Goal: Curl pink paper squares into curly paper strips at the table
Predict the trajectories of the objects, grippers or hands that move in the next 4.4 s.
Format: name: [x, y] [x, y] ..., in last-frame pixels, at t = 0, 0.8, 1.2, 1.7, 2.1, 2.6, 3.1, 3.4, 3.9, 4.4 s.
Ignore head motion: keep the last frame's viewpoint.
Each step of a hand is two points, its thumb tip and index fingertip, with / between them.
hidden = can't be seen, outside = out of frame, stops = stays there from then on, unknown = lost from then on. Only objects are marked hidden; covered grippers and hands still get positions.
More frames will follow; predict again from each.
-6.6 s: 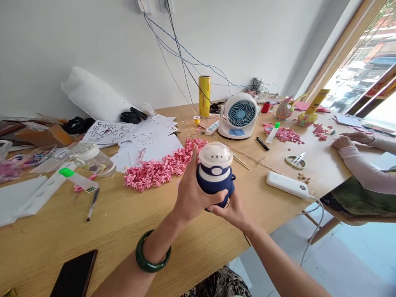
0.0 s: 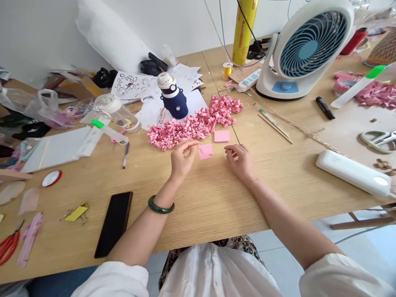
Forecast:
pink paper square: [205, 151] [206, 153] [203, 157] [204, 162] [206, 162] [206, 162] [208, 163] [209, 164] [207, 166] [207, 159]
left hand: [196, 146]/[199, 143] [200, 152]/[196, 143] [205, 158]/[201, 148] [203, 157]/[204, 156] [198, 158]/[199, 150] [206, 159]/[208, 155] [205, 159]/[207, 157] [206, 160]/[207, 157] [206, 159]/[203, 165] [200, 154]/[199, 150]
right hand: [228, 152]/[223, 150] [209, 154]/[209, 155] [209, 157]/[206, 149] [207, 158]/[206, 154] [208, 154]/[209, 158] [207, 156]/[207, 160] [208, 157]/[208, 161] [207, 157]/[208, 161] [207, 161]/[207, 164] [208, 152]/[213, 157]

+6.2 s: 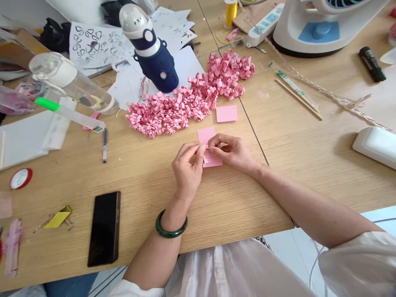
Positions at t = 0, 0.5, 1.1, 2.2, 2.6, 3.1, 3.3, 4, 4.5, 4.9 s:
pink paper square: [212, 158] [213, 157] [213, 158] [212, 158] [214, 158] [210, 151] stops
left hand: [204, 146]/[208, 148] [201, 144]/[208, 146] [204, 145]/[208, 147] [206, 148]/[209, 150] [205, 145]/[210, 148] [200, 144]/[204, 145] [196, 141]/[200, 142] [197, 142]/[198, 143] stops
right hand: [207, 149]/[211, 150] [208, 148]/[211, 150] [208, 148]/[211, 151] [206, 149]/[212, 151] [208, 148]/[213, 150] [214, 132]/[213, 133] [210, 136]/[210, 138] [207, 142]/[214, 148] stops

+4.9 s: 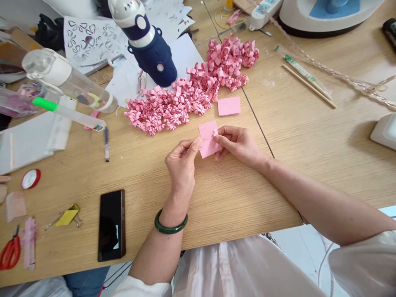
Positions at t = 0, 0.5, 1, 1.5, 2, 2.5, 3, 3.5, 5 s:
left hand: [201, 139]/[200, 142] [202, 139]/[206, 142] [200, 138]/[207, 139] [209, 142]/[211, 142] [209, 143]/[212, 142] [209, 144]/[211, 143] [208, 143]/[209, 146] [206, 142]/[205, 146] [209, 142]/[203, 147]
right hand: [208, 136]/[214, 142] [206, 144]/[211, 143] [211, 139]/[215, 142] [210, 140]/[215, 143] [210, 141]/[214, 143] [211, 141]/[214, 144] [211, 141]/[214, 145] [211, 140]/[212, 140] [206, 146]/[213, 148]

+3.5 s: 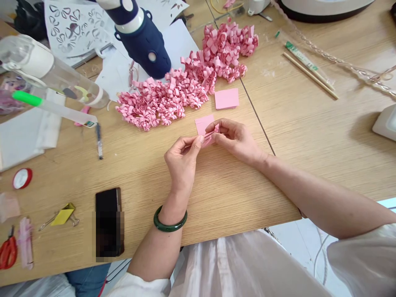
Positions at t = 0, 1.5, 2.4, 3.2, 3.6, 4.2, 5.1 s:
pink paper square: [209, 137] [209, 143] [211, 136] [211, 138] [210, 140] [208, 141] [204, 143]
left hand: [203, 136]/[201, 141] [206, 137]/[200, 142] [200, 134]/[204, 136] [201, 134]/[201, 139] [202, 136]/[199, 142] [202, 136]/[198, 139] [191, 129]/[197, 135]
right hand: [208, 135]/[209, 134] [202, 141]/[210, 143] [209, 135]/[219, 139] [210, 125]/[217, 135] [211, 127]/[216, 138] [209, 132]/[212, 140] [208, 133]/[213, 141]

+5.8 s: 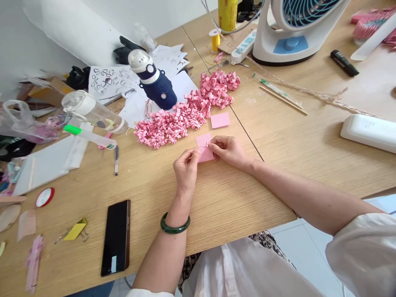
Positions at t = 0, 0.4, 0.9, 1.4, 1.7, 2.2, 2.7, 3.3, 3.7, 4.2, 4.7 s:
left hand: [199, 148]/[203, 150] [202, 149]/[202, 152] [202, 150]/[201, 152] [204, 151]/[201, 152] [204, 151]/[200, 153] [206, 152]/[201, 154] [211, 153]/[201, 145] [203, 150]/[202, 145] stops

